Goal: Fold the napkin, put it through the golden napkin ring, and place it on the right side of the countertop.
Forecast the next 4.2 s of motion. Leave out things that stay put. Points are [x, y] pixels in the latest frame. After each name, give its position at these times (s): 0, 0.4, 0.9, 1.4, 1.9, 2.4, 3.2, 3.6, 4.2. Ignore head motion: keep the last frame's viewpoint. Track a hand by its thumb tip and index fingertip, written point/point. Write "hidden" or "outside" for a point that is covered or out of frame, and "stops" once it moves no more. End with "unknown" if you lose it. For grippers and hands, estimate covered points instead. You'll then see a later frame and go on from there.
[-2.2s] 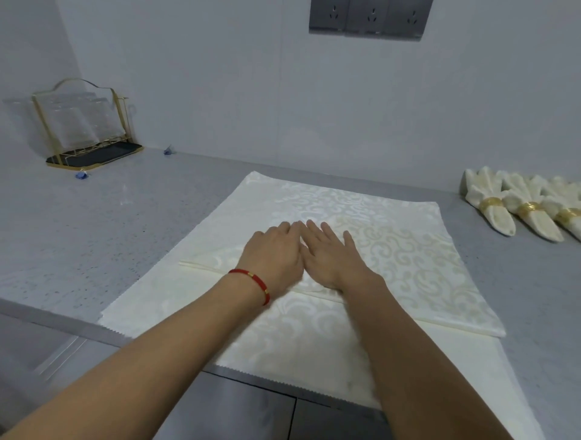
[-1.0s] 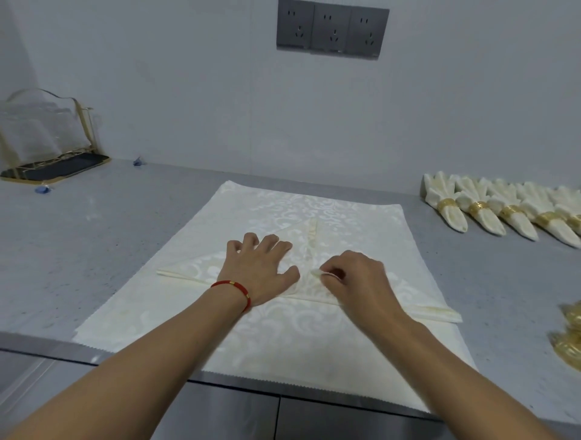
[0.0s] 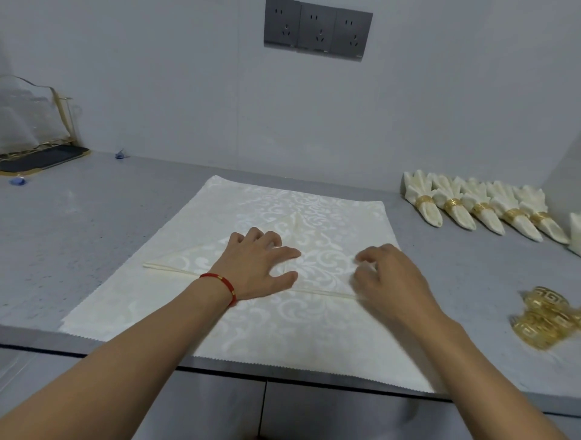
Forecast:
cream patterned cloth napkin: [301, 259] [303, 256] [294, 246] [291, 246] [289, 253] [286, 250] [282, 242] stops
left hand: [295, 271]/[298, 251] [294, 274]/[298, 252] [286, 272]/[290, 245] [287, 261]/[297, 252] [280, 260]/[277, 256] [266, 248]/[277, 244] [240, 210]/[246, 216] [265, 224]/[256, 223] [261, 225]/[255, 230]
right hand: [359, 263]/[356, 256] [398, 247]/[391, 247] [315, 208]/[318, 218] [307, 218]/[306, 215] [299, 246]/[300, 234] [277, 269]/[291, 250] [295, 278]/[289, 251] [296, 277]/[289, 250] [290, 267]/[287, 249]

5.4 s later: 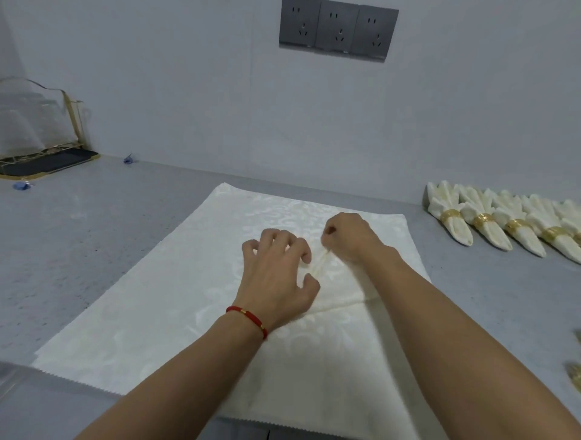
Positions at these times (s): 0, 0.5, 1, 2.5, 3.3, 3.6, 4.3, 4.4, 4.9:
cream patterned cloth napkin: [329, 279] [349, 279] [348, 277] [342, 269] [331, 270] [333, 265] [334, 271] [332, 272] [349, 281]
left hand: [307, 279]/[306, 263] [294, 263]/[298, 272] [285, 268]/[293, 277] [307, 270]/[309, 271] [299, 263]/[315, 265] [297, 252]/[304, 249] [311, 254]/[307, 263] [312, 256]/[306, 265] [319, 258]/[307, 268]
right hand: [332, 239]/[328, 244] [403, 263]/[399, 265] [397, 273]/[392, 273] [358, 290]/[369, 281] [350, 236]/[353, 243] [358, 242]/[359, 235] [357, 247]/[355, 237] [360, 251]/[347, 236] [348, 276]/[349, 273]

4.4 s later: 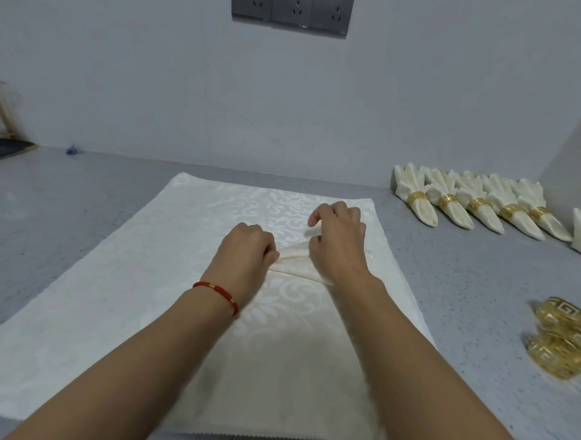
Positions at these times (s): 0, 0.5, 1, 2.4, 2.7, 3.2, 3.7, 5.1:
cream patterned cloth napkin: [297, 261] [314, 270] [321, 267] [353, 316] [346, 311] [362, 311] [350, 302] [362, 299]
golden napkin ring: [553, 356] [553, 356] [553, 356] [553, 356] [553, 356] [553, 356] hidden [354, 308]
left hand: [274, 246]/[269, 256] [281, 247]/[270, 258] [281, 254]/[284, 252] [288, 289]/[286, 291] [290, 290]/[301, 278] [335, 290]/[339, 286] [325, 282]/[329, 294] [333, 273]/[329, 257]
right hand: [325, 238]/[312, 223] [313, 264]/[313, 261] [307, 273]/[311, 251] [334, 308]/[347, 283] [358, 297]/[381, 290] [403, 274]/[421, 286] [561, 353]/[515, 331] [335, 302]/[370, 298]

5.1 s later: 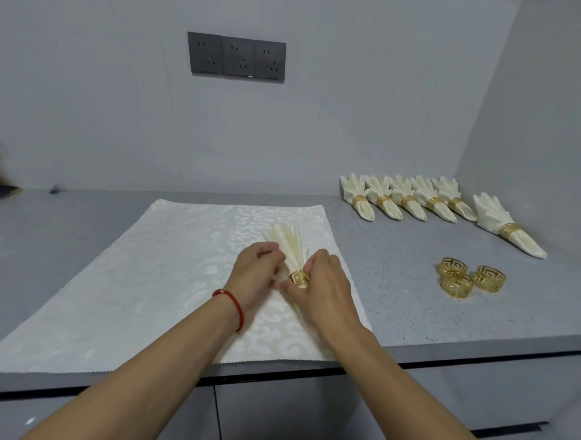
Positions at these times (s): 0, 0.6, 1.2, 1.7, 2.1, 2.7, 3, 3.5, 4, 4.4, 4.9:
cream patterned cloth napkin: [292, 263] [295, 277] [295, 277] [336, 234] [474, 219] [475, 223] [472, 221] [475, 225] stops
golden napkin ring: [299, 279] [297, 284] [297, 284] [344, 251] [488, 235] [486, 232] stops
cream patterned cloth napkin: [204, 277] [204, 277] [204, 277] [204, 277] [204, 277] [204, 277] [204, 277] [204, 277] [204, 277] [179, 274] [194, 270]
left hand: [280, 255]/[278, 245] [270, 269]/[265, 253] [273, 242]/[259, 230] [314, 206]/[295, 189] [407, 255]/[398, 243] [406, 259]/[399, 243] [405, 259]/[399, 243] [366, 252]/[387, 243] [243, 335]/[244, 323] [228, 361]/[232, 337] [225, 329]/[221, 334]
right hand: [282, 274]/[307, 268] [322, 262]/[317, 250] [314, 236]/[327, 240] [336, 252]/[357, 233] [477, 236]/[498, 226] [474, 233]/[493, 232] [470, 231]/[491, 232] [417, 233]/[413, 231] [282, 357]/[286, 336] [279, 343]/[284, 340] [254, 326]/[258, 329]

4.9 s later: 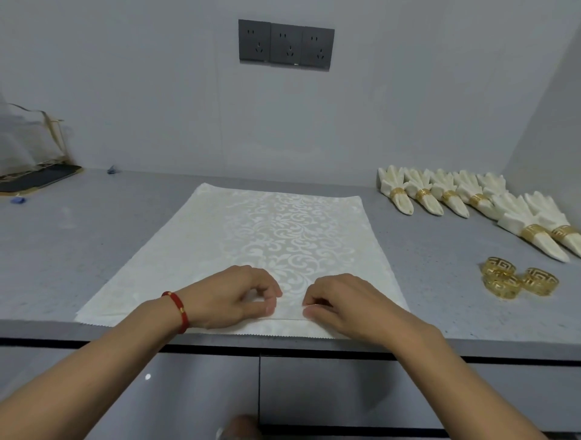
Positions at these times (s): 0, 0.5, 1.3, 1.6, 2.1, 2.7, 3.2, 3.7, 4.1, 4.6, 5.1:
cream patterned cloth napkin: [268, 249] [276, 247] [275, 257] [277, 256] [280, 259] [281, 257] [278, 253] [271, 238] [283, 239] [262, 240] [281, 237]
left hand: [276, 306]/[273, 310] [174, 263]/[173, 257] [169, 215]/[161, 229] [189, 211]/[176, 215] [190, 206]/[181, 215] [194, 204]/[182, 213] [194, 204]/[181, 213] [246, 209]/[247, 208] [255, 245]/[254, 225] [219, 237]/[213, 220] [196, 204]/[199, 204]
right hand: [302, 306]/[305, 310] [364, 275]/[370, 286] [362, 223]/[376, 238] [353, 215]/[370, 221] [361, 216]/[366, 223] [365, 217]/[368, 221] [363, 217]/[377, 225] [288, 215]/[291, 215] [342, 244]/[358, 231] [263, 225]/[262, 211] [239, 241]/[233, 231]

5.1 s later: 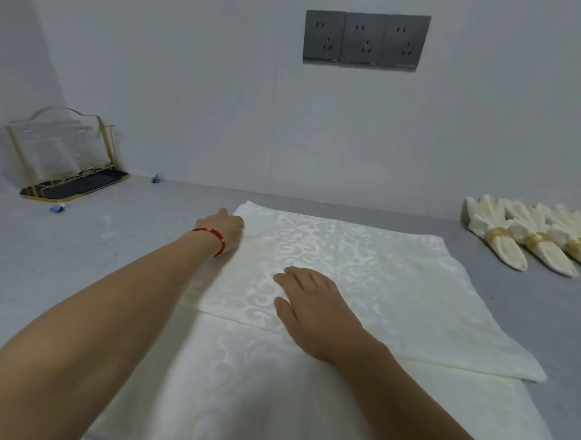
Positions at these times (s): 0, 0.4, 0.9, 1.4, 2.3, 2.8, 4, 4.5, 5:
cream patterned cloth napkin: [336, 286] [338, 290] [342, 310] [344, 312] [362, 308] [344, 299] [342, 306] [347, 304] [351, 303]
left hand: [235, 229]/[238, 227] [242, 220]/[244, 220] [302, 293]/[293, 288] [273, 301]/[275, 277] [289, 283]/[284, 274] [318, 298]/[309, 276] [329, 302]/[321, 291] [341, 328]/[346, 298] [344, 331]/[344, 323]
right hand: [283, 298]/[276, 275] [285, 280]/[283, 263] [314, 286]/[306, 296] [315, 301]/[316, 295] [296, 276]/[305, 252] [435, 264]/[433, 260] [357, 341]/[345, 336] [411, 314]/[403, 302] [484, 325]/[481, 322]

